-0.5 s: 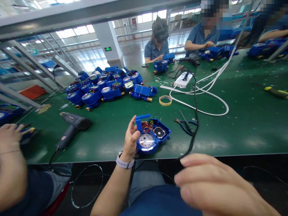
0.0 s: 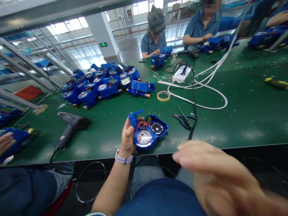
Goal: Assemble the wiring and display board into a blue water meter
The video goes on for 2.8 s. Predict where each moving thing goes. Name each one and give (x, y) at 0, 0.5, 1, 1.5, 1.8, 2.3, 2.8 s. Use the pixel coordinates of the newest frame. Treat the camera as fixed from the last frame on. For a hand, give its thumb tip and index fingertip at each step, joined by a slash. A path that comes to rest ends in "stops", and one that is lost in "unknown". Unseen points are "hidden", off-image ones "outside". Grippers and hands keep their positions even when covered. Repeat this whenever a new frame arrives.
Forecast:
display board in blue holder: (135, 118) (134, 117) (137, 118) (155, 115) (164, 118) (171, 123) (160, 120)
left hand: (134, 125)/(136, 116) (130, 122)/(135, 115) (133, 125)/(134, 113) (154, 124)/(142, 107) (161, 125)/(148, 107) (166, 129)/(153, 109) (155, 122)/(148, 110)
right hand: (180, 164)/(169, 145) (142, 130)/(137, 125) (138, 132)/(139, 123) (156, 123)/(155, 124) (165, 128)/(161, 121) (171, 132)/(167, 128) (164, 127)/(162, 126)

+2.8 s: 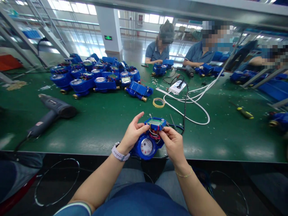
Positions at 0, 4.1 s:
right hand: (158, 131)/(156, 130) (141, 161)/(135, 152)

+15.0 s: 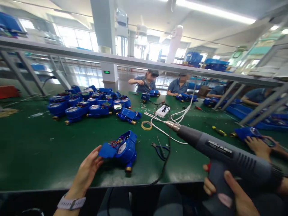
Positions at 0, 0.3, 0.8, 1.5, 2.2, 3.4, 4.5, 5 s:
display board in blue holder: (107, 151) (113, 152) (134, 158) (133, 162) (131, 164) (127, 166) stops
dark gray heat gun: (225, 155) (236, 168) (218, 143) (208, 139) stops
left hand: (100, 152)/(101, 146) (106, 152)/(109, 147) (130, 159)/(127, 147) (128, 167)/(127, 150) (126, 172)/(126, 152) (121, 169)/(120, 149) (120, 164)/(122, 142) (124, 163)/(127, 152)
right hand: (221, 168)/(210, 167) (227, 164)/(219, 164) (211, 143)/(211, 142) (138, 152)/(139, 156) (138, 154)/(140, 156) (132, 160)/(131, 159) (132, 147)/(132, 150) (128, 154)/(129, 156)

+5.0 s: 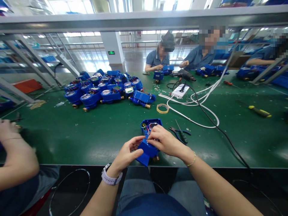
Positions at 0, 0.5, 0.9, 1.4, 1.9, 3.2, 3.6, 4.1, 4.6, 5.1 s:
display board in blue holder: (147, 151) (149, 152) (151, 159) (152, 161) (154, 164) (155, 164) (156, 163) (155, 162) (154, 163) (155, 158)
left hand: (145, 151)/(145, 138) (148, 149)/(146, 146) (149, 158)/(147, 154) (150, 161)/(149, 157) (153, 155)/(155, 153) (154, 152)/(155, 153) (155, 150)/(154, 153) (151, 147)/(152, 149) (152, 148)/(153, 150) (146, 141)/(147, 143)
right hand: (148, 141)/(149, 143) (154, 135)/(150, 133) (163, 158)/(161, 157) (161, 156)/(162, 157) (158, 156)/(159, 159) (158, 155)/(158, 154) (158, 152)/(161, 156) (161, 156)/(161, 154) (155, 151)/(155, 151) (161, 159)/(164, 150)

